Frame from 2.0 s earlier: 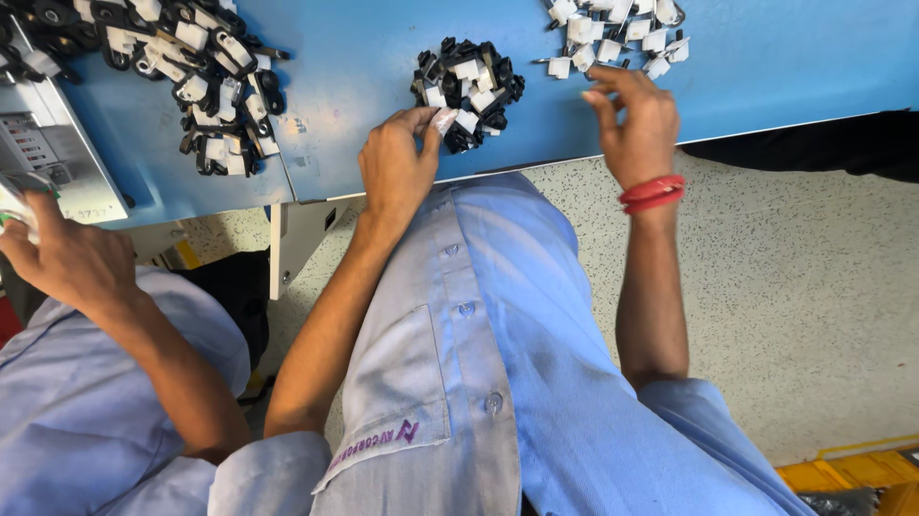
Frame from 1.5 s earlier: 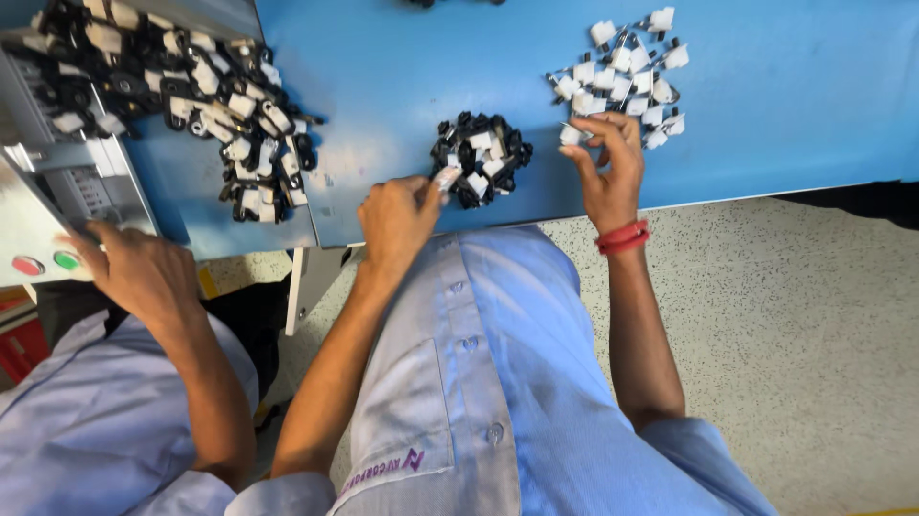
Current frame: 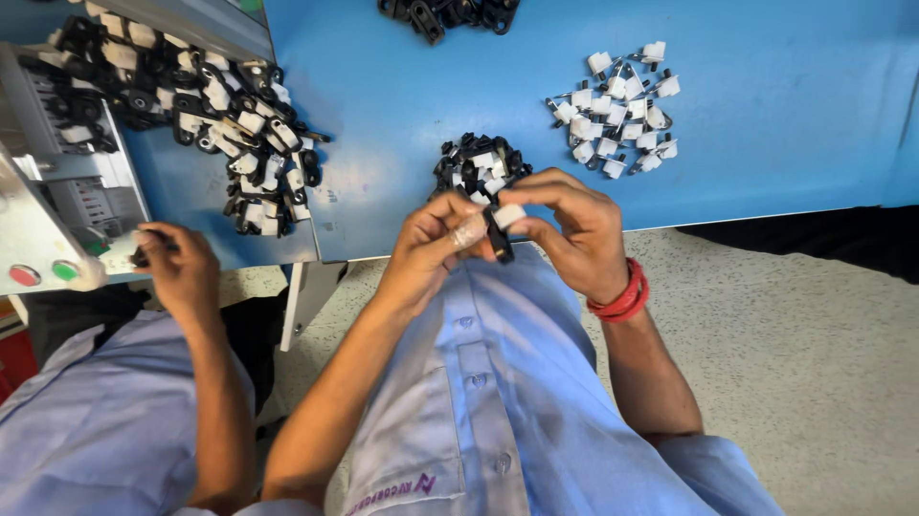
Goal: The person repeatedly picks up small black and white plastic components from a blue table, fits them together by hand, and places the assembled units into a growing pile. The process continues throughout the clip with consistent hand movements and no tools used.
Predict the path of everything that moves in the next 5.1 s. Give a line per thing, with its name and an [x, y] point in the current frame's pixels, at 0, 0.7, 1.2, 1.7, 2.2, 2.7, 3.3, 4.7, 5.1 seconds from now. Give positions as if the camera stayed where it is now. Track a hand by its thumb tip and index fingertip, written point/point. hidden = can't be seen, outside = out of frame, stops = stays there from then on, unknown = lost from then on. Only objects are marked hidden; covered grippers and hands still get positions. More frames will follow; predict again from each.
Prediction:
white plastic block with metal pin: [510, 216] [506, 228] [532, 229] [562, 213] [570, 218] [591, 234] [528, 249] [444, 199] hidden
black oval plastic cover: [498, 238] [513, 250] [519, 208] [539, 213] [548, 210] [567, 219] [517, 220] hidden hidden
left hand: [478, 223]/[483, 219] [487, 238]/[477, 220] [498, 235]/[500, 196] [512, 205]/[514, 208] [509, 227]/[518, 212] [519, 238]/[526, 221] [498, 191]/[507, 201] [422, 205]/[412, 179] [446, 168]/[450, 149]
right hand: [511, 223]/[506, 194] [519, 230]/[504, 206] [523, 253]/[530, 209] [543, 222]/[584, 202] [552, 224]/[596, 204] [563, 238]/[614, 226] [502, 274]/[531, 226] [588, 165]/[640, 122] [596, 175]/[648, 135]

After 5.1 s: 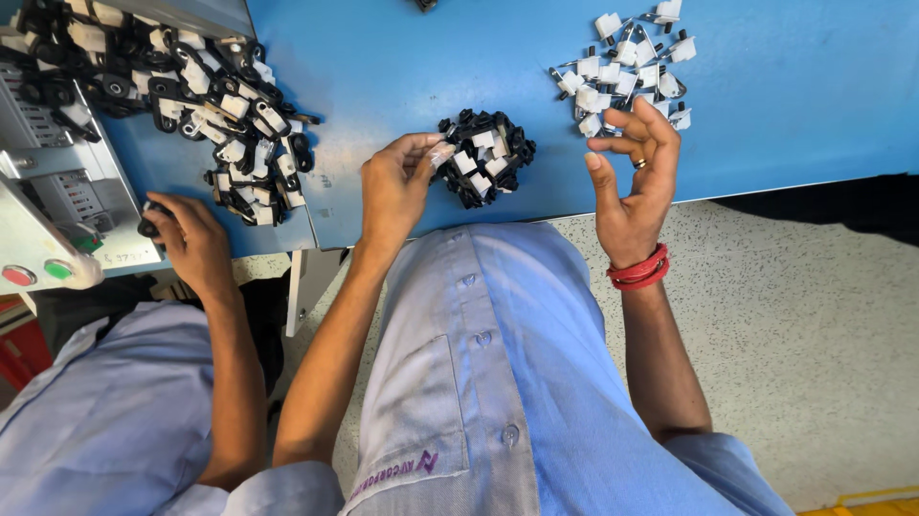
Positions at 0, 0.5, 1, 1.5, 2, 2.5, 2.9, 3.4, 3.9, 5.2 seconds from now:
white plastic block with metal pin: hidden hidden hidden [549, 90] [522, 137] [518, 193] [496, 277] [493, 208] [538, 220] [513, 269]
black oval plastic cover: hidden hidden hidden [444, 73] [504, 167] [491, 201] [475, 279] [475, 211] [514, 221] [505, 234]
left hand: [432, 154]/[436, 134] [430, 141]/[428, 116] [419, 47]/[419, 5] [439, 71]/[429, 55] [481, 172]/[481, 135] [481, 222]/[466, 189] [467, 240]/[485, 258] [479, 228]/[461, 213] [484, 221]/[496, 214] [487, 241]/[497, 218]
right hand: [587, 154]/[640, 108] [594, 160]/[628, 123] [556, 97]/[564, 60] [570, 102]/[577, 95] [535, 155]/[548, 149] [511, 212]/[521, 171] [514, 285]/[515, 284] [493, 222]/[498, 184] [507, 244]/[552, 204] [494, 291]/[520, 250]

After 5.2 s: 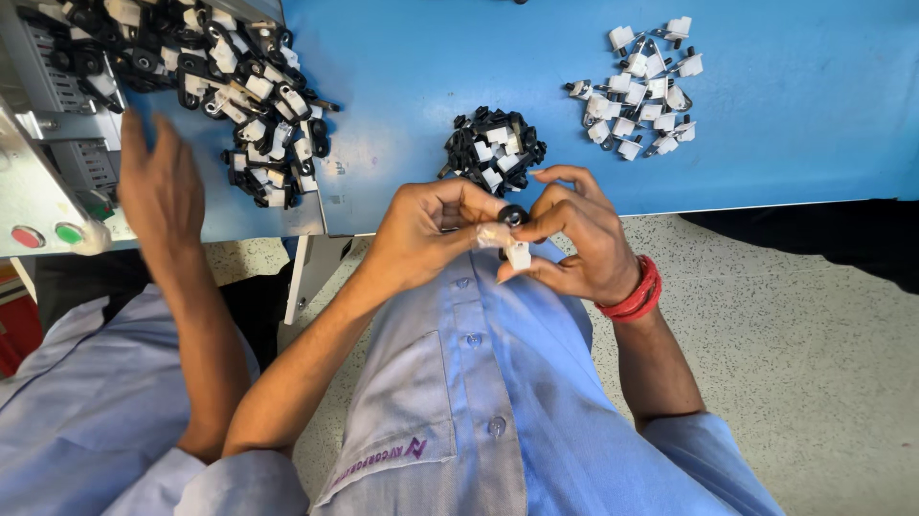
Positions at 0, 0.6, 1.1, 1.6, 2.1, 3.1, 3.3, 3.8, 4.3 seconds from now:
white plastic block with metal pin: [518, 255] [531, 214] [520, 144] hidden hidden hidden hidden hidden hidden
black oval plastic cover: [513, 221] [517, 193] [519, 122] hidden hidden hidden hidden hidden hidden
white plastic block with metal pin: [580, 90] [580, 90] [580, 90] [580, 90] [612, 103] [556, 248] [556, 260] [552, 219] [580, 218]
black oval plastic cover: hidden hidden hidden hidden hidden [507, 234] [518, 255] [530, 209] [559, 202]
left hand: [494, 227]/[506, 205] [487, 210]/[496, 180] [455, 197]/[454, 172] [436, 147]/[437, 127] unknown
right hand: [498, 276]/[527, 237] [513, 231]/[541, 192] [519, 158]/[523, 128] [568, 113]/[572, 83] [594, 113]/[621, 89] [539, 254]/[541, 220] [550, 242]/[539, 226] [551, 218]/[554, 176] [553, 222]/[587, 196]

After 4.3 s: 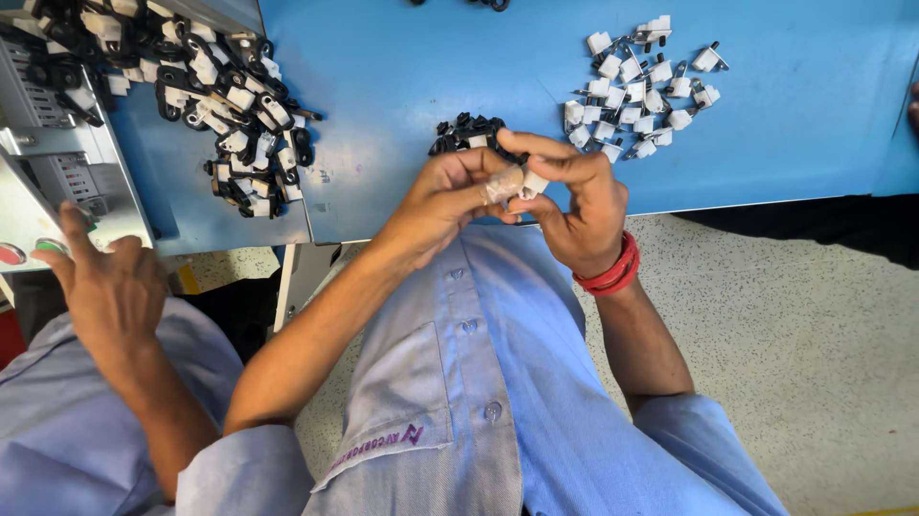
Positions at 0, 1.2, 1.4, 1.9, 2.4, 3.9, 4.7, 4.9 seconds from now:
white plastic block with metal pin: [533, 182] [524, 224] [531, 216] [533, 200] [527, 162] hidden hidden hidden
black oval plastic cover: [518, 172] [514, 195] [523, 185] [538, 169] [524, 139] hidden hidden hidden
white plastic block with metal pin: hidden hidden hidden hidden hidden [565, 88] [541, 69] [502, 104]
black oval plastic cover: hidden hidden hidden hidden hidden outside [420, 15] [470, 116]
left hand: [512, 177]/[522, 175] [485, 188]/[500, 180] [477, 198]/[508, 169] [497, 203]/[514, 161] [490, 176]/[497, 124] outside [418, 28]/[416, 8] [446, 118]/[443, 89]
right hand: [510, 192]/[543, 163] [499, 247]/[527, 203] [505, 241]/[544, 196] [506, 232]/[554, 182] [509, 199]/[543, 143] [560, 96]/[568, 80] [532, 80]/[540, 47] [505, 113]/[507, 81]

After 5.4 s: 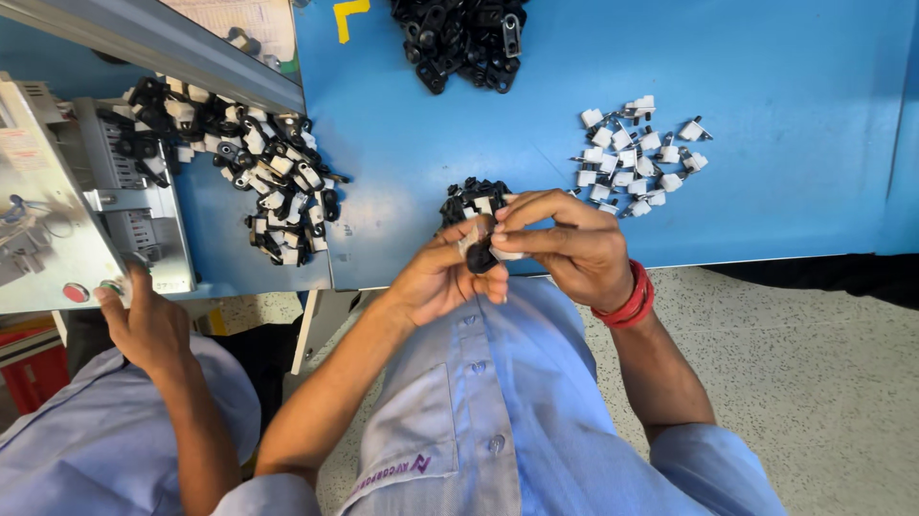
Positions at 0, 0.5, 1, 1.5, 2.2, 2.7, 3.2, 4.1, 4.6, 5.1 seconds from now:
white plastic block with metal pin: [507, 248] [540, 222] [538, 232] [554, 248] [542, 279] [534, 270] [490, 202] hidden hidden hidden
black oval plastic cover: [481, 255] [521, 227] [525, 222] [524, 238] [536, 247] [531, 241] [475, 198] hidden hidden hidden
small heap of assembled black-and-white parts: [475, 205] [475, 205] [475, 205] [475, 205] [475, 205] [475, 205] [475, 205] [464, 224] [172, 240] [158, 207]
left hand: [475, 240]/[494, 233] [502, 221]/[508, 202] [496, 239]/[502, 228] [490, 239]/[506, 231] [515, 252]/[530, 235] [504, 265]/[522, 217] [463, 221]/[468, 196] [471, 271]/[448, 193] [226, 268]/[109, 233] [191, 238]/[110, 245]
right hand: [515, 245]/[501, 238] [528, 231]/[536, 191] [526, 240]/[554, 219] [519, 248]/[552, 230] [516, 314]/[553, 263] [505, 307]/[543, 249] [492, 228]/[491, 181] [473, 263]/[459, 184] [226, 261]/[117, 211] [263, 210]/[225, 172]

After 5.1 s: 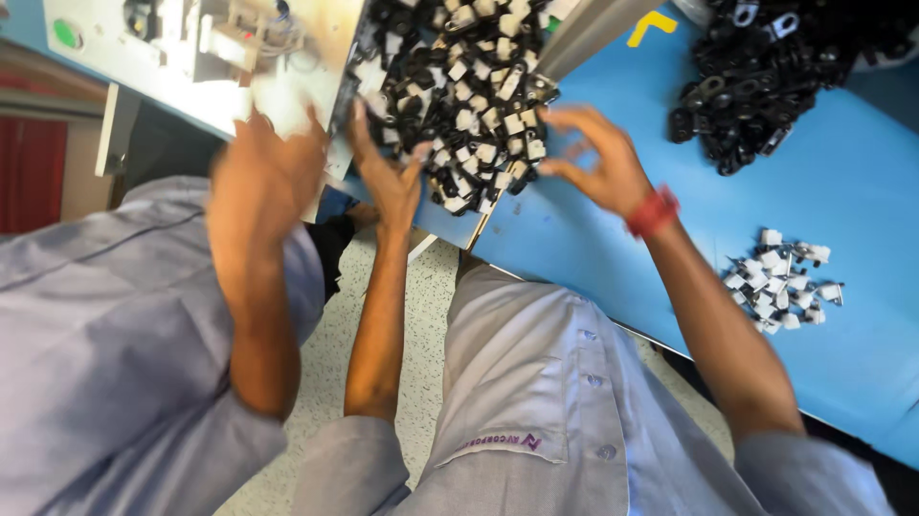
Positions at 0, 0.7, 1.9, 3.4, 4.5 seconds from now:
white plastic block with metal pin: hidden [709, 246] [743, 204] [848, 349] [890, 365]
black oval plastic cover: hidden hidden hidden [819, 346] [852, 341]
handful of black oval plastic covers: hidden [595, 74] [676, 143] [650, 162] [650, 162]
left hand: [430, 144]/[359, 105] [604, 87]/[575, 44] [716, 117]/[714, 95] [787, 341]/[790, 324] [811, 330]/[815, 325]
right hand: [548, 171]/[550, 119] [708, 252]/[724, 237] [736, 206]/[743, 193] [844, 354]/[868, 336] [870, 356]/outside

